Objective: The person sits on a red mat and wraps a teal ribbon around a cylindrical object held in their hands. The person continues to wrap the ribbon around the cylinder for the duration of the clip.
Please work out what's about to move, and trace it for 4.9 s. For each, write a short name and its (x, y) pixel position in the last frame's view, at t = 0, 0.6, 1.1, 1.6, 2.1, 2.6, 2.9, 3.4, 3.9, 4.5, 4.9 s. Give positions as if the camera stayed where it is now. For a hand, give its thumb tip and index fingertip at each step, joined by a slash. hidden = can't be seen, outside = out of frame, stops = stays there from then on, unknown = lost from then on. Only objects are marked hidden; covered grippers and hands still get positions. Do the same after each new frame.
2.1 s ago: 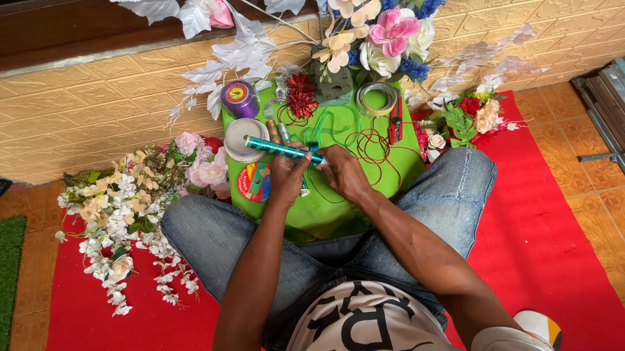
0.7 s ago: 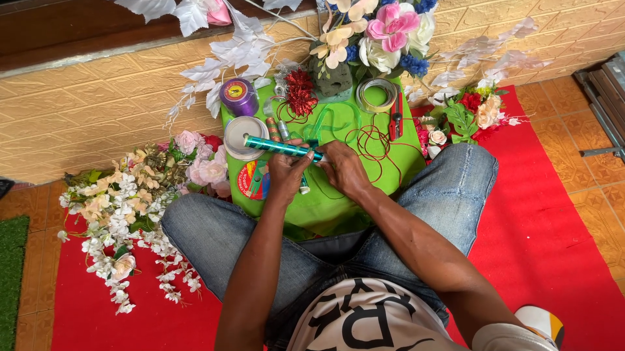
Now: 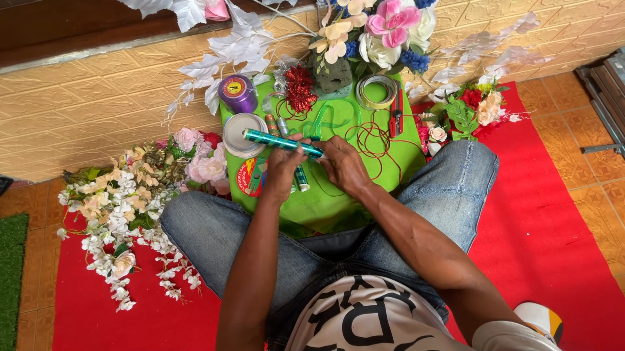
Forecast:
shiny teal ribbon: (312, 141) (318, 141) (320, 140) (319, 150) (318, 151) (324, 182) (320, 183) (318, 186) stops
left hand: (300, 146)/(301, 134) (302, 143)/(299, 141) (314, 153)/(299, 139) (312, 154)/(299, 142) (313, 145)/(296, 134) (311, 145)/(293, 134) (312, 147)/(296, 137) (315, 149)/(300, 137) (316, 149)/(298, 138) (312, 146)/(296, 135) (307, 151)/(296, 140)

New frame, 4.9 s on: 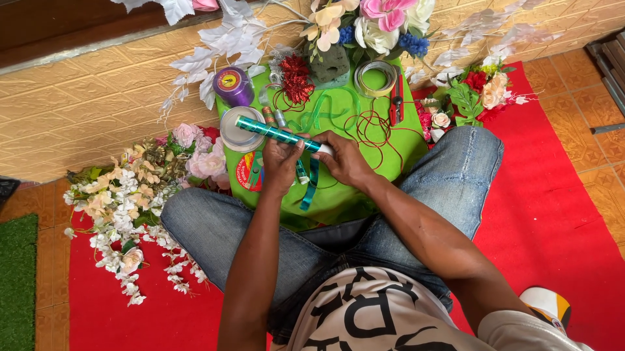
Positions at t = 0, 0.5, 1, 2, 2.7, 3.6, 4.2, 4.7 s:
white tube wrapped in teal ribbon: (282, 136) (279, 138) (278, 140) (280, 140) (283, 141) (284, 137) (267, 136) (268, 137)
shiny teal ribbon: (312, 181) (314, 180) (314, 180) (317, 180) (318, 181) (322, 181) (311, 163) (319, 157)
left hand: (304, 143)/(292, 133) (305, 140)/(292, 133) (307, 141)/(292, 136) (306, 143)/(291, 137) (305, 142)/(294, 138) (299, 137)/(293, 133) (273, 132)/(265, 128) (274, 134)/(263, 130)
right hand: (314, 155)/(312, 142) (314, 151)/(311, 138) (313, 153)/(313, 140) (314, 154)/(313, 143) (317, 157)/(314, 141) (314, 156)/(314, 137) (317, 157)/(320, 155) (319, 148)/(311, 147)

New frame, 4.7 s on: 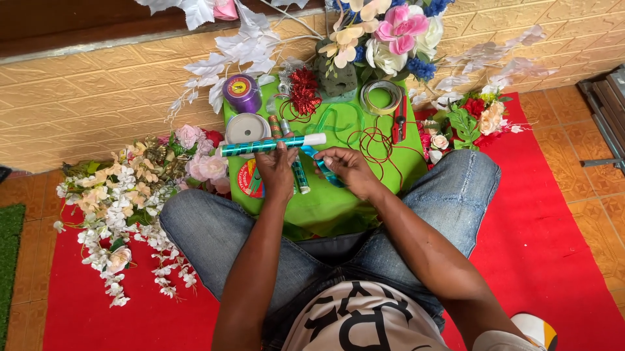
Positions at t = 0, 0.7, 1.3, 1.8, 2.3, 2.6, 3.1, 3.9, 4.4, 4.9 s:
white tube wrapped in teal ribbon: (273, 144) (273, 143) (269, 141) (271, 141) (273, 143) (279, 144) (282, 146) (294, 148) stops
shiny teal ribbon: (323, 168) (317, 172) (320, 161) (317, 170) (324, 176) (316, 134) (350, 138) stops
left hand: (280, 142)/(270, 137) (275, 138)/(271, 136) (270, 138)/(267, 135) (278, 139)/(271, 135) (280, 141)/(273, 137) (290, 142)/(281, 136) (298, 146)/(290, 139) (305, 151)/(299, 144) (309, 152)/(301, 137) (320, 161)/(297, 136)
right hand: (324, 159)/(316, 157) (328, 159)/(329, 160) (332, 174)/(327, 170) (337, 156)/(334, 153) (323, 167)/(317, 160) (326, 161)/(321, 151) (327, 157)/(325, 154) (333, 152)/(335, 157) (331, 155)/(334, 158) (327, 154)/(327, 154)

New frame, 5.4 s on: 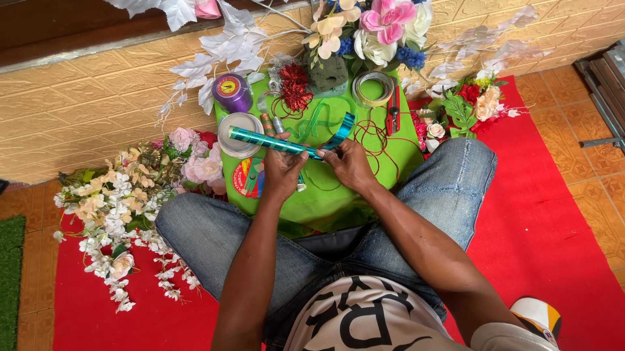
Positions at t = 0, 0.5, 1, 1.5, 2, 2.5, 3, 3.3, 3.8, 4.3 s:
shiny teal ribbon: (342, 133) (340, 135) (340, 134) (338, 136) (340, 136) (334, 143) (337, 137) (337, 136) (329, 137) (331, 138)
left hand: (307, 153)/(288, 135) (302, 151)/(291, 137) (308, 154)/(294, 140) (309, 153)/(294, 145) (313, 154)/(300, 150) (312, 157)/(298, 151) (314, 158)/(298, 145) stops
right hand: (318, 152)/(316, 151) (317, 154)/(316, 152) (318, 155)/(316, 152) (318, 155)/(318, 156) (320, 152)/(322, 155) (322, 158)/(334, 165) (318, 156)/(321, 157) (316, 155)/(319, 156) (319, 156)/(327, 159) (320, 151)/(328, 154)

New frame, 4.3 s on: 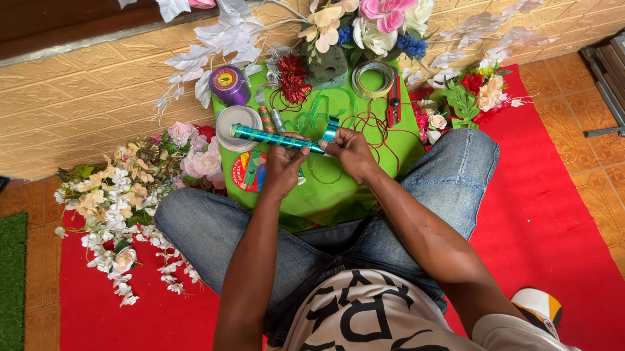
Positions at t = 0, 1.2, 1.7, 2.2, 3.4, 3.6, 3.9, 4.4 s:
shiny teal ribbon: (331, 130) (333, 124) (333, 125) (334, 129) (334, 135) (331, 135) (328, 138) (320, 147)
left hand: (308, 148)/(300, 139) (310, 148)/(308, 137) (313, 153)/(310, 139) (315, 153)/(308, 143) stops
right hand: (320, 143)/(327, 146) (323, 143)/(328, 143) (322, 143)/(327, 144) (321, 143)/(327, 146) (324, 139)/(326, 145) (322, 140)/(324, 148) (325, 140)/(321, 148) (332, 133)/(329, 149)

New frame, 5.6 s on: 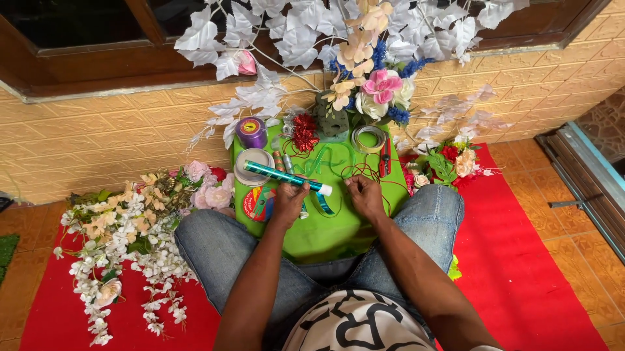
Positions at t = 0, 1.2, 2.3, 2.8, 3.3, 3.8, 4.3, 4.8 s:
shiny teal ribbon: (322, 203) (322, 201) (327, 202) (328, 204) (329, 203) (333, 203) (334, 209) (331, 210)
right hand: (347, 183)/(345, 185) (343, 182)/(342, 185) (523, 312)/(469, 303) outside/(462, 327) unknown

